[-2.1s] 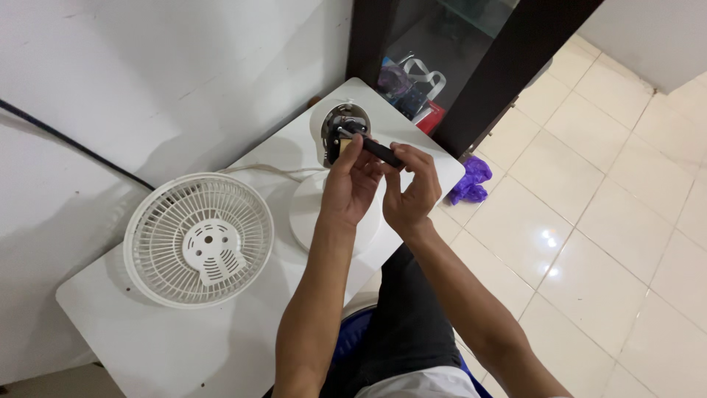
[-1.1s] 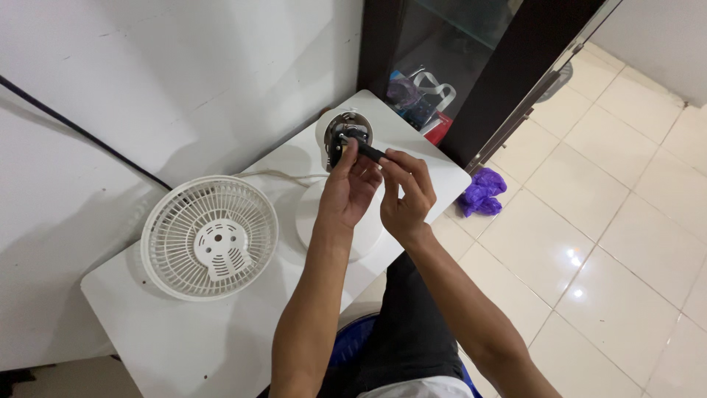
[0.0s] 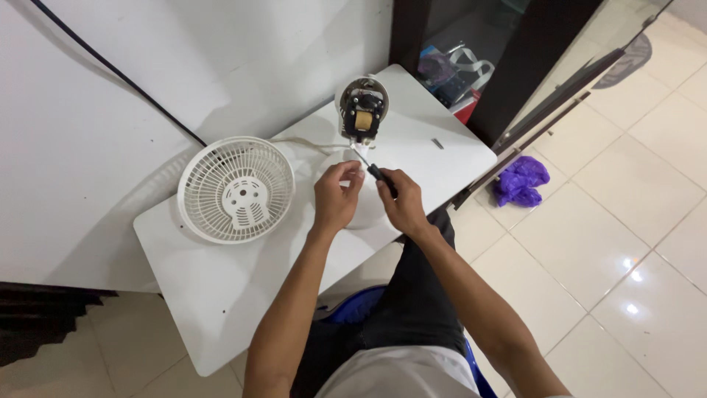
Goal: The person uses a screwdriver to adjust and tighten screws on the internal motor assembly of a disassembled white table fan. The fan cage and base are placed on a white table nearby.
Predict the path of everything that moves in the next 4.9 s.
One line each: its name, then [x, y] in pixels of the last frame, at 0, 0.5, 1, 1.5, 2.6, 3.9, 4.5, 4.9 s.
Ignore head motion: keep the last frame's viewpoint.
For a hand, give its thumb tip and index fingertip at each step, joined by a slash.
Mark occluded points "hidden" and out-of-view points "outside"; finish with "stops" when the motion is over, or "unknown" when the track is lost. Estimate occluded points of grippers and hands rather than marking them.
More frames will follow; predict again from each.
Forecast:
black-handled screwdriver: [374, 171] [410, 168] [400, 168] stops
left hand: [361, 173]/[358, 164] [355, 198]/[343, 180] [359, 207]/[352, 192] [358, 207]/[351, 192] [350, 99]/[356, 99] [359, 105]/[357, 97] stops
right hand: [379, 182]/[381, 171] [411, 179]/[413, 173] [404, 177]/[406, 170] [403, 182]/[412, 169] [377, 126]/[369, 107] [369, 117]/[361, 102] stops

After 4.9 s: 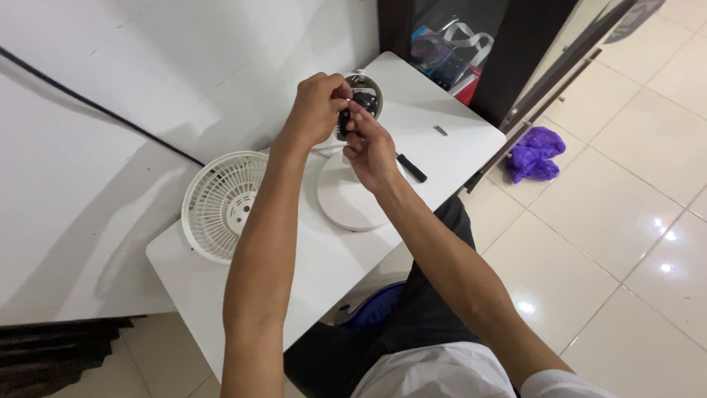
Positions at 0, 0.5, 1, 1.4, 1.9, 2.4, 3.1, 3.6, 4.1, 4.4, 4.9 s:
long metal screw: [348, 101] [348, 103] [345, 91] [388, 114] [414, 112] [407, 115] [394, 107] [398, 117] [389, 115] [387, 122] [386, 124]
left hand: [344, 103]/[345, 95] [346, 101]/[347, 97] [344, 90]/[340, 88] [390, 98]/[389, 94] [412, 115]/[410, 103] [343, 117]/[341, 112] [319, 61]/[318, 59] [309, 53]/[307, 51] [316, 76]/[316, 75] [307, 90]/[307, 89] [301, 99]/[300, 97]
right hand: [359, 117]/[350, 103] [358, 120]/[349, 104] [358, 124]/[350, 112] [390, 122]/[388, 111] [423, 123]/[422, 114] [414, 125]/[415, 120] [402, 121]/[402, 120] [405, 134]/[405, 134] stops

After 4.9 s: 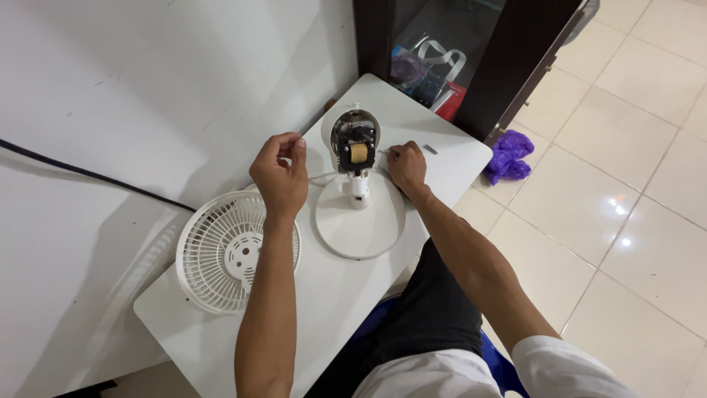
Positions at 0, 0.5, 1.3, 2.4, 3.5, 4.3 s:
black-handled screwdriver: [395, 184] [395, 184] [404, 186] [420, 175] [413, 151] [405, 146]
long metal screw: [384, 151] [394, 174] stops
left hand: [301, 140]/[300, 138] [308, 142]/[307, 140] [331, 150]/[329, 148] [333, 148]/[331, 145] [357, 138]/[338, 107] [356, 141]/[339, 111]
right hand: [391, 155]/[392, 150] [399, 169]/[400, 163] [408, 193]/[410, 184] [426, 180]/[428, 174] [415, 157]/[421, 146] [403, 153]/[413, 153]

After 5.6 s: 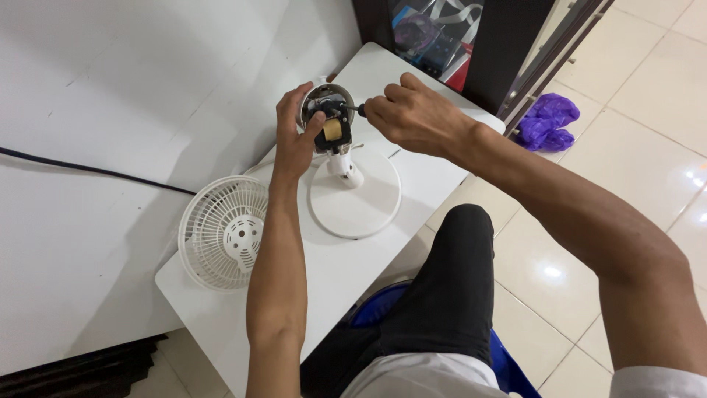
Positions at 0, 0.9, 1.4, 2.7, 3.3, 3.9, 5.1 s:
black-handled screwdriver: [365, 109] [365, 109] [363, 115] [361, 119] stops
right hand: [377, 118]/[382, 109] [370, 122]/[387, 113] [379, 133]/[382, 118] [362, 128]/[367, 120] [362, 135]/[372, 126] [356, 130]/[372, 139] [366, 137]/[377, 133]

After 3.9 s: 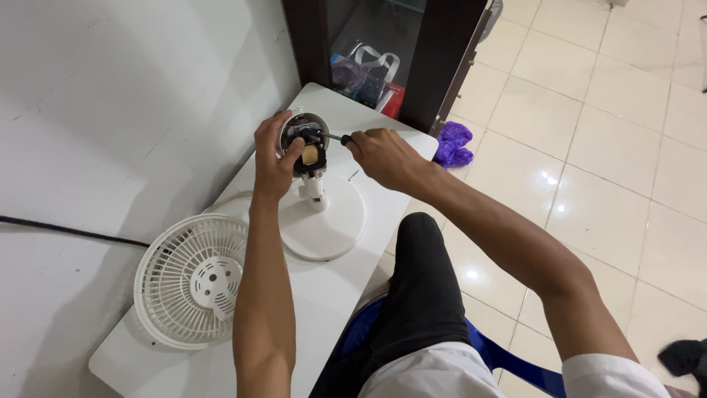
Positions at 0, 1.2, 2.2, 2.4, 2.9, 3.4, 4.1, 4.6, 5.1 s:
right hand: [348, 145]/[360, 152] [351, 153]/[357, 149] [354, 154]/[350, 133] [351, 154]/[358, 137] [347, 143]/[361, 148] [356, 149]/[356, 137] [347, 146]/[359, 142] [353, 145]/[359, 133] [356, 140]/[362, 146]

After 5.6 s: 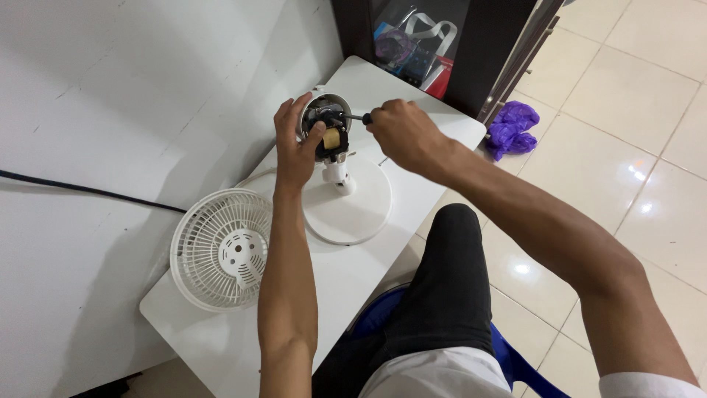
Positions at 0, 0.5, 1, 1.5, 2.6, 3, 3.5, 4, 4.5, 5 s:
right hand: [370, 131]/[382, 133] [377, 133]/[375, 120] [361, 130]/[379, 139] [374, 139]/[373, 124] [365, 128]/[378, 126] [377, 135]/[384, 127] [382, 137]/[384, 132] [366, 134]/[384, 137] [378, 137]/[384, 130] [387, 141]/[390, 138]

